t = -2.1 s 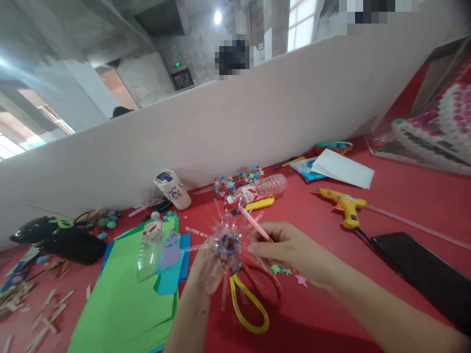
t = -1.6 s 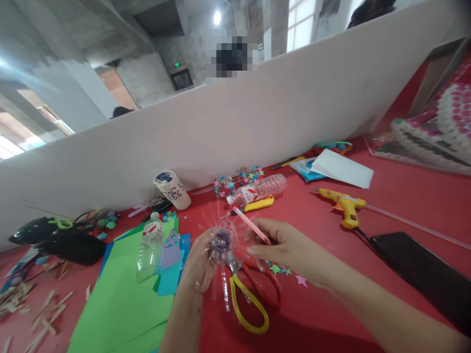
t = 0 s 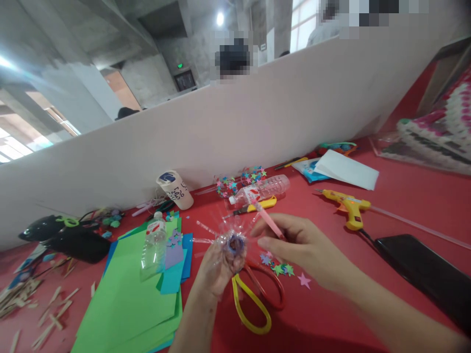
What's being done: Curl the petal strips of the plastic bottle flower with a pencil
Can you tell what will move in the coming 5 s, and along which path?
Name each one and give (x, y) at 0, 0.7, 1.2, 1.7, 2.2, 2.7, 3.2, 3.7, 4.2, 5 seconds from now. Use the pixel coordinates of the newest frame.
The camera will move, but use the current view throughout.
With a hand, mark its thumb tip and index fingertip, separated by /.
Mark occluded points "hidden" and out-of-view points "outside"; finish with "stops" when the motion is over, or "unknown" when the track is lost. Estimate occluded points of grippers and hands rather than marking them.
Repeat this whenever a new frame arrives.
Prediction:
clear plastic bottle flower: (234, 244) (226, 243) (230, 247) (232, 247) (225, 244) (228, 245) (225, 243) (227, 246) (225, 243) (225, 242)
pink pencil: (272, 225) (284, 220) (276, 230) (271, 227) (277, 239) (266, 244) (259, 247) (260, 239) (258, 239) (272, 223)
right hand: (259, 240)/(257, 243) (264, 230)/(258, 232) (258, 241)/(248, 242) (254, 239)/(248, 241) (260, 254)/(245, 253) (249, 258)/(251, 272) (251, 259)/(258, 270) (249, 257)/(247, 253) (251, 260)/(251, 255) (260, 240)/(250, 227)

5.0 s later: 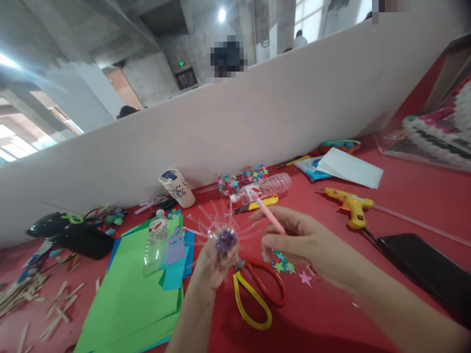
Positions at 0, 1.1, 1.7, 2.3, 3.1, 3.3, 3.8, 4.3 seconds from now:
clear plastic bottle flower: (226, 239) (227, 238) (224, 236) (236, 235) (236, 230) (236, 231) (232, 238) (232, 243)
pink pencil: (274, 221) (265, 244) (267, 232) (272, 222) (268, 219) (267, 216) (268, 214) (267, 220)
left hand: (230, 230)/(235, 242) (228, 229)/(233, 239) (225, 226)/(233, 232) (235, 231)/(234, 222) (229, 229)/(231, 217) (230, 231)/(229, 215) (228, 229)/(230, 227) (230, 231)/(229, 229)
right hand: (261, 237)/(251, 224) (252, 253)/(239, 252) (251, 241)/(250, 242) (253, 229)/(250, 233) (253, 227)/(253, 225) (253, 228)/(253, 225) (258, 234)/(254, 221) (250, 233)/(251, 231)

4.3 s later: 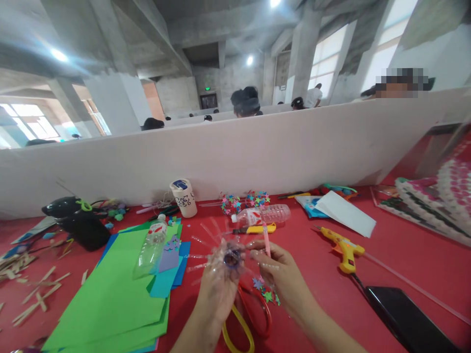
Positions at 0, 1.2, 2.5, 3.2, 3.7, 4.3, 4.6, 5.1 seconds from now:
clear plastic bottle flower: (232, 258) (239, 258) (241, 266) stops
pink pencil: (267, 243) (270, 240) (277, 259) (271, 265) (274, 261) (278, 255) stops
left hand: (231, 246)/(231, 244) (235, 244)/(238, 246) (244, 254)/(243, 255) (243, 249)/(244, 250) (248, 254)/(244, 250) (244, 248)/(245, 256) stops
right hand: (250, 251)/(251, 251) (257, 250)/(257, 251) (261, 273)/(258, 268) (257, 271)/(259, 281) (259, 271)/(254, 277) (260, 269)/(266, 272) (260, 270)/(265, 274) (263, 272)/(262, 273)

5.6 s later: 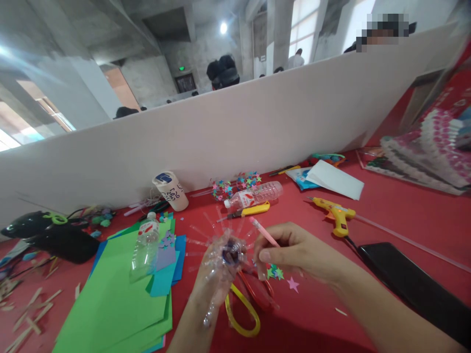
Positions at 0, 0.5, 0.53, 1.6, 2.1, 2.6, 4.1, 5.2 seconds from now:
pink pencil: (269, 237) (267, 238) (267, 238) (285, 217) (268, 237) (267, 233) (264, 241) (262, 232)
right hand: (256, 258)/(259, 264) (255, 263)/(258, 258) (256, 263)/(258, 257) (267, 232)/(262, 228) (255, 255)/(256, 259) (254, 251)/(255, 251) (253, 259)/(252, 257) (252, 242)/(259, 253)

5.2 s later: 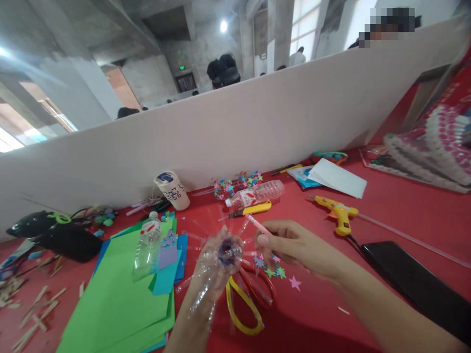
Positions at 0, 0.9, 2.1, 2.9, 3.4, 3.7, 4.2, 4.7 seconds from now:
pink pencil: (264, 230) (259, 239) (257, 244) (270, 239) (267, 248) (263, 253) (261, 254) (258, 255)
left hand: (228, 230)/(234, 243) (230, 231)/(235, 242) (233, 242)/(229, 234) (230, 235)/(232, 240) (231, 240)/(227, 236) (230, 234)/(231, 241) (231, 238)/(229, 239) (233, 237)/(234, 244)
right hand: (254, 240)/(261, 252) (247, 250)/(244, 258) (242, 256)/(248, 260) (257, 255)/(252, 252) (257, 255)/(257, 258) (253, 260)/(253, 263) (253, 265)/(246, 260) (254, 267)/(248, 265)

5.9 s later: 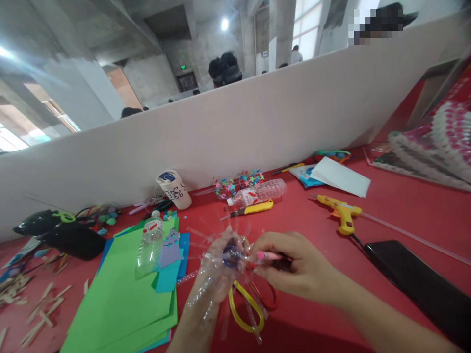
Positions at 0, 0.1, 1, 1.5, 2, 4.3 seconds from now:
clear plastic bottle flower: (232, 255) (231, 255) (228, 256) (240, 268) (245, 249) (216, 230)
pink pencil: (271, 256) (272, 256) (270, 223) (258, 234) (274, 219) (347, 227)
left hand: (235, 237)/(239, 242) (235, 235)/(241, 243) (228, 228)/(235, 244) (237, 238)/(247, 242) (235, 241)/(245, 246) (213, 222)/(218, 222)
right hand: (258, 265)/(255, 266) (259, 266)/(256, 264) (258, 233)/(255, 231) (249, 250)/(245, 246) (260, 229)/(261, 229) (261, 248)/(244, 252)

